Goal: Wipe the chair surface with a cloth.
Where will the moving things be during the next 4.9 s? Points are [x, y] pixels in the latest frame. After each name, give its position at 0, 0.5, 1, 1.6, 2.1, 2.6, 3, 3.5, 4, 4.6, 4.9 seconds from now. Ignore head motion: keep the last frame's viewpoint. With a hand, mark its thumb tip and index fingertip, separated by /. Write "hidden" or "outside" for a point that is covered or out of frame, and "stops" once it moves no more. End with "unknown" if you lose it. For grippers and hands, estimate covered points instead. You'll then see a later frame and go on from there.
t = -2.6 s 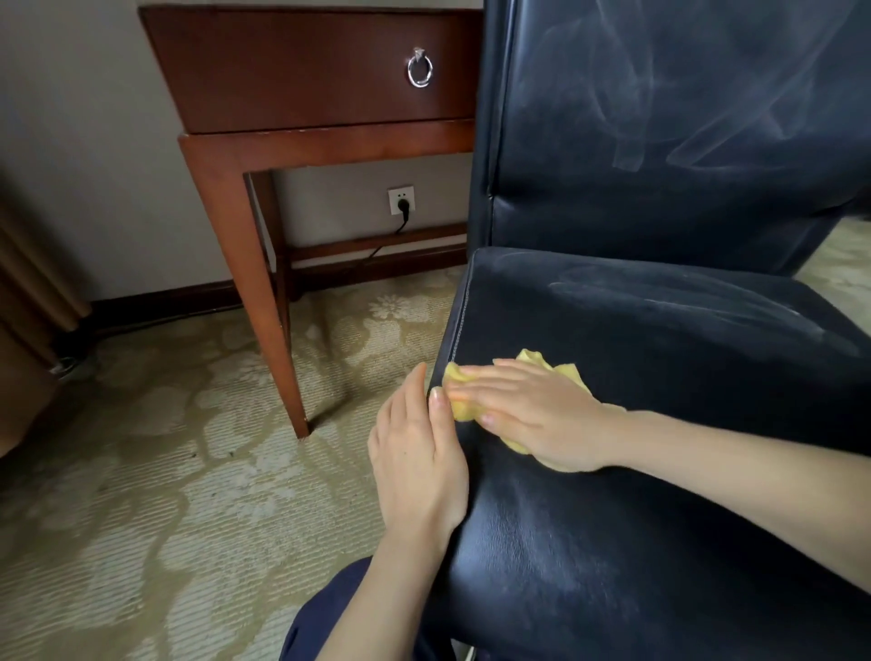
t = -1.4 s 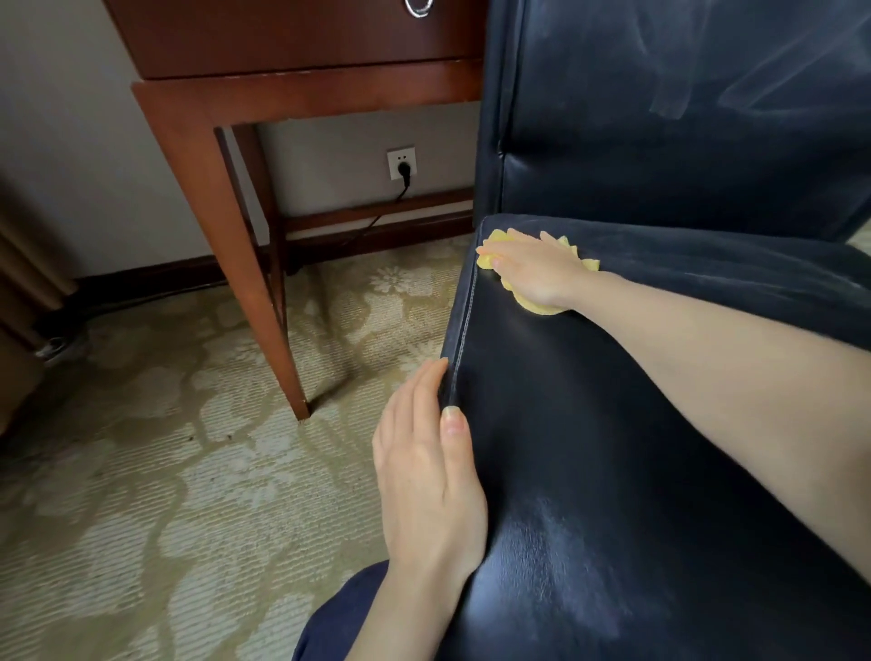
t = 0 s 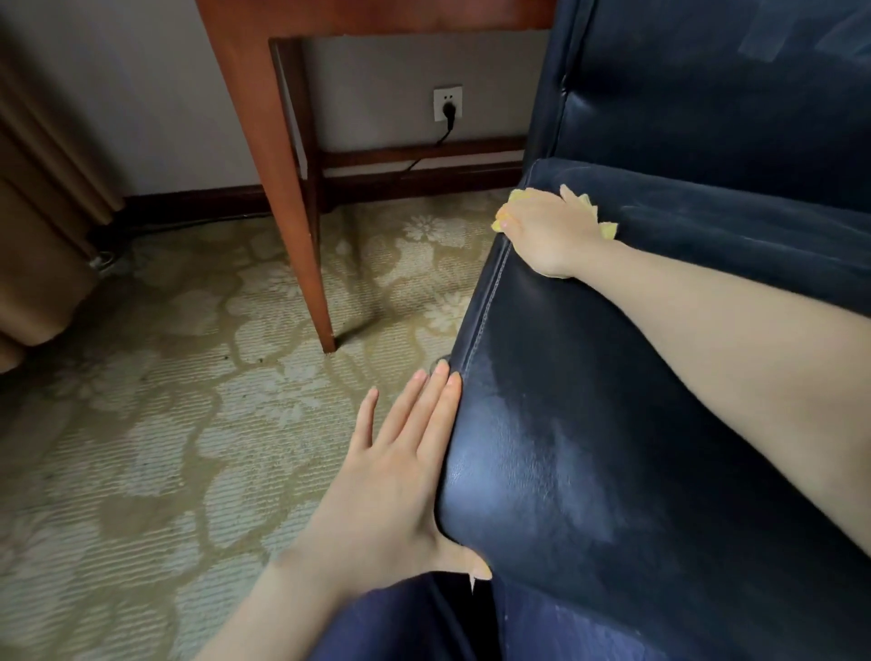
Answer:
yellow cloth: [551, 229] [556, 371] [718, 549] outside outside outside outside outside outside outside outside
black leather swivel chair: [708, 320] [708, 320] [708, 320] [729, 303] [746, 301] [846, 344] outside outside stops
left hand: [508, 570]/[456, 384] [525, 571]/[417, 397] [524, 589]/[406, 410] [532, 586]/[449, 405] [428, 486]/[419, 354] [865, 527]/[786, 392] [826, 491]/[743, 379] [805, 475]/[741, 388] [750, 450]/[693, 373] [693, 422]/[662, 349] [690, 411]/[663, 346]
right hand: [520, 219]/[508, 227] [480, 369]/[458, 348] [634, 549]/[609, 476] outside outside outside/[841, 567] outside outside outside outside outside

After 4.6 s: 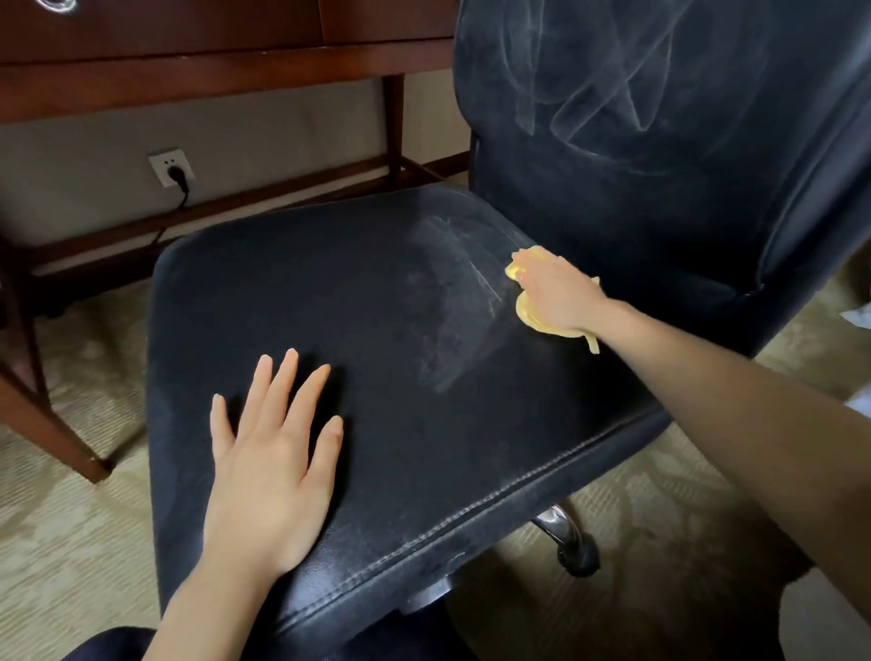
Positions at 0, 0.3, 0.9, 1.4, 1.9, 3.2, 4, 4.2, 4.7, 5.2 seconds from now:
yellow cloth: [550, 297] [530, 273] [489, 441] [520, 331] [499, 282] [487, 444] [565, 222] [505, 335] [534, 354] [502, 357]
left hand: [331, 417]/[324, 361] [335, 408]/[329, 357] [325, 420]/[325, 361] [338, 423]/[332, 373] [362, 428]/[357, 388] [365, 438]/[353, 382] [369, 436]/[355, 387] stops
right hand: [533, 283]/[520, 277] [519, 254]/[507, 243] [446, 415]/[418, 389] [488, 310]/[467, 292] [483, 260]/[472, 265] [476, 381]/[481, 367] [591, 251]/[602, 235] [516, 350]/[529, 339] [510, 302]/[510, 266] [498, 366]/[491, 335]

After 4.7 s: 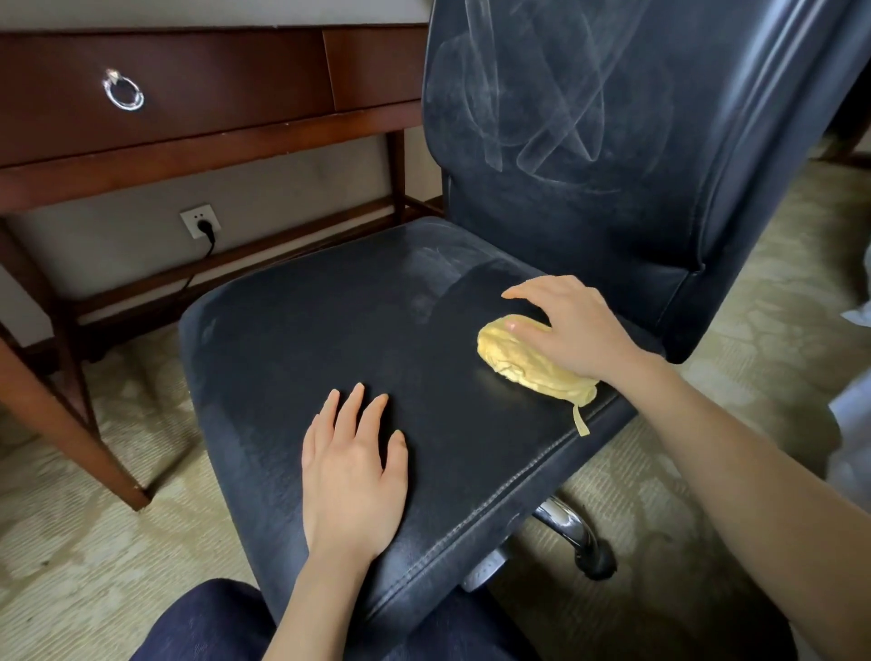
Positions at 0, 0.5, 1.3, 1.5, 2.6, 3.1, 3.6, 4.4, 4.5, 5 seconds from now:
yellow cloth: [532, 361] [503, 364] [536, 330] [538, 295] [533, 431] [661, 337] [557, 460] [623, 391] [655, 377] [547, 489]
left hand: [394, 431]/[378, 397] [394, 434]/[378, 401] [429, 387]/[403, 340] [436, 391]/[411, 345] [418, 390]/[408, 353] [415, 390]/[408, 355] [418, 387]/[410, 352] [415, 392]/[407, 359] stops
right hand: [507, 317]/[506, 287] [500, 372]/[492, 345] [528, 325]/[526, 300] [545, 293]/[536, 270] [531, 435]/[534, 423] [655, 339]/[663, 330] [549, 462]/[559, 452] [621, 398]/[629, 380] [649, 381]/[654, 378] [546, 510]/[546, 487]

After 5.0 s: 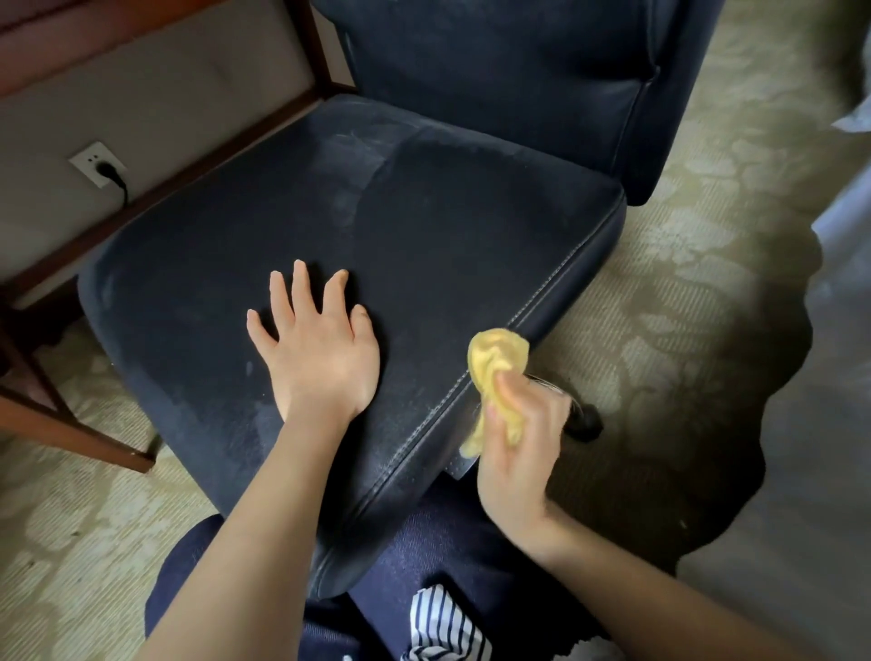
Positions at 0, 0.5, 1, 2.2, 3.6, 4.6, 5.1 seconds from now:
yellow cloth: [498, 375] [492, 326] [571, 165] [399, 325] [383, 275] [443, 177] [345, 333]
black leather swivel chair: [415, 195] [415, 195] [415, 195] [402, 204] [363, 199] [341, 207] [337, 212]
left hand: [348, 303]/[335, 267] [345, 304]/[334, 268] [353, 303]/[338, 265] [270, 254]/[255, 225] [336, 296]/[322, 244] [226, 273]/[203, 235] [230, 283]/[204, 243]
right hand: [499, 397]/[497, 372] [503, 336]/[494, 323] [585, 170]/[584, 157] [416, 338]/[396, 335] [393, 300]/[375, 289] [445, 179]/[435, 163] [363, 356]/[324, 342]

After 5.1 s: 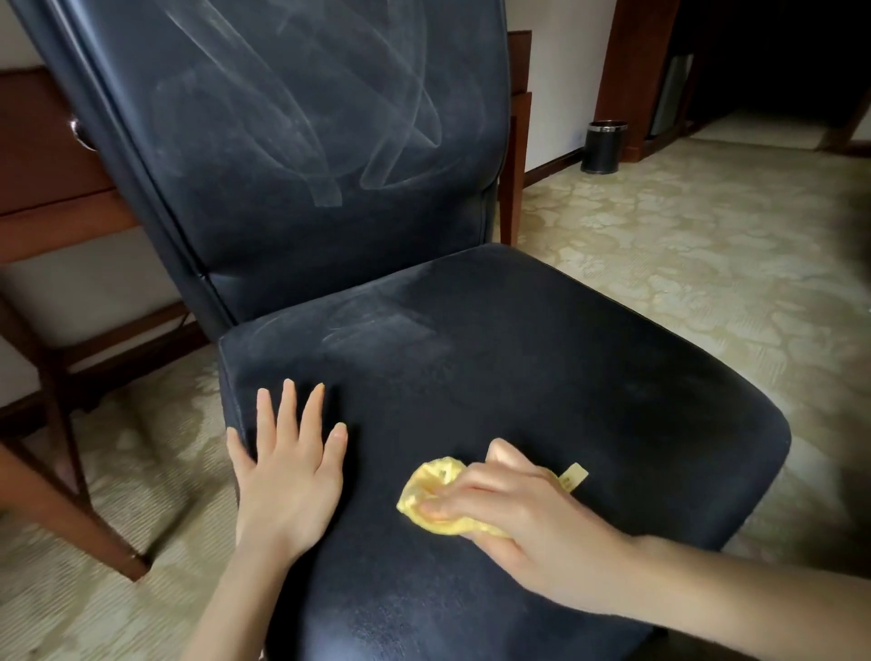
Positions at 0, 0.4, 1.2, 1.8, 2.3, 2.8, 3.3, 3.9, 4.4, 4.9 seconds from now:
yellow cloth: [446, 499] [434, 350] [372, 352] [422, 376] [365, 278] [326, 368] [357, 435] [330, 297] [318, 456] [341, 407]
black leather swivel chair: [422, 348] [402, 356] [366, 376] [361, 367] stops
left hand: [329, 418]/[310, 372] [401, 473]/[381, 428] [275, 431]/[243, 390] [272, 442]/[229, 386] [276, 442]/[249, 395] [266, 443]/[248, 389] [258, 450]/[238, 388] [272, 447]/[251, 394] [252, 455]/[229, 385] [256, 455]/[239, 386]
right hand: [462, 527]/[425, 507] [440, 363]/[426, 344] [371, 364]/[368, 352] [421, 393]/[421, 385] [364, 271]/[370, 291] [325, 383]/[317, 378] [365, 453]/[350, 452] [314, 293]/[326, 302] [323, 466]/[299, 454] [346, 414]/[332, 406]

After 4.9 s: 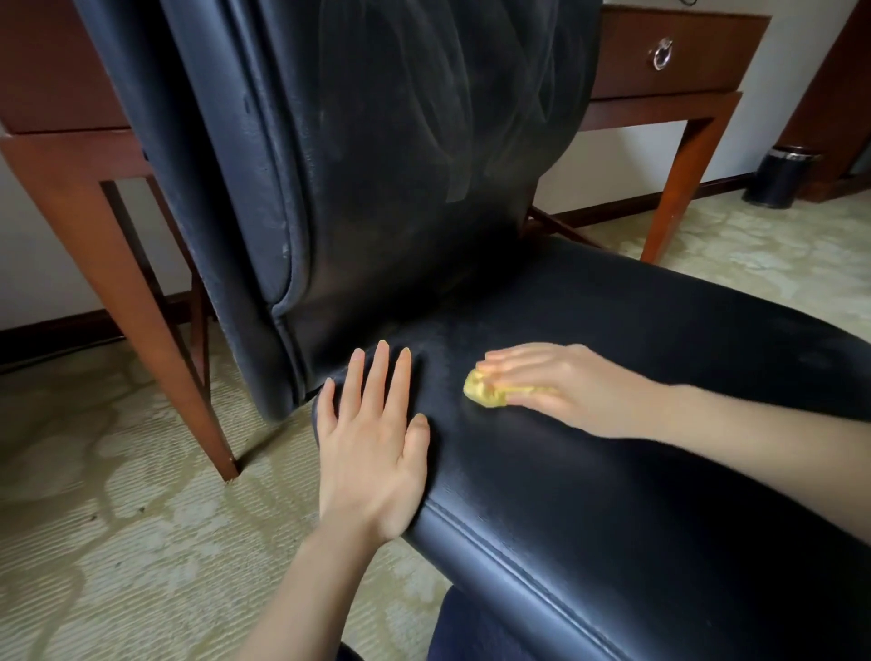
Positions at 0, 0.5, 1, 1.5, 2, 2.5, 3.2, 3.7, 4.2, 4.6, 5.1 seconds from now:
yellow cloth: [491, 388] [448, 286] [428, 411] [466, 462] [339, 357] [430, 452] [367, 413] [336, 389] [491, 488] [436, 324] [377, 340]
black leather swivel chair: [517, 354] [517, 354] [517, 354] [515, 339] [504, 329] [516, 336] [502, 321] [512, 317] [518, 324] [510, 325] [503, 323]
left hand: [414, 412]/[402, 336] [411, 405]/[396, 337] [399, 388]/[361, 325] [432, 499]/[308, 395] [442, 510]/[309, 398] [438, 512]/[315, 394] [437, 503]/[298, 399] [413, 480]/[292, 396] [378, 405]/[315, 350] [408, 414]/[338, 360] [407, 415]/[330, 353]
right hand: [500, 399]/[478, 384] [445, 284]/[440, 287] [429, 421]/[396, 408] [484, 459]/[431, 449] [341, 365]/[351, 376] [439, 464]/[419, 463] [380, 416]/[361, 411] [348, 392]/[324, 392] [509, 495]/[466, 467] [432, 329]/[453, 348] [384, 342]/[365, 328]

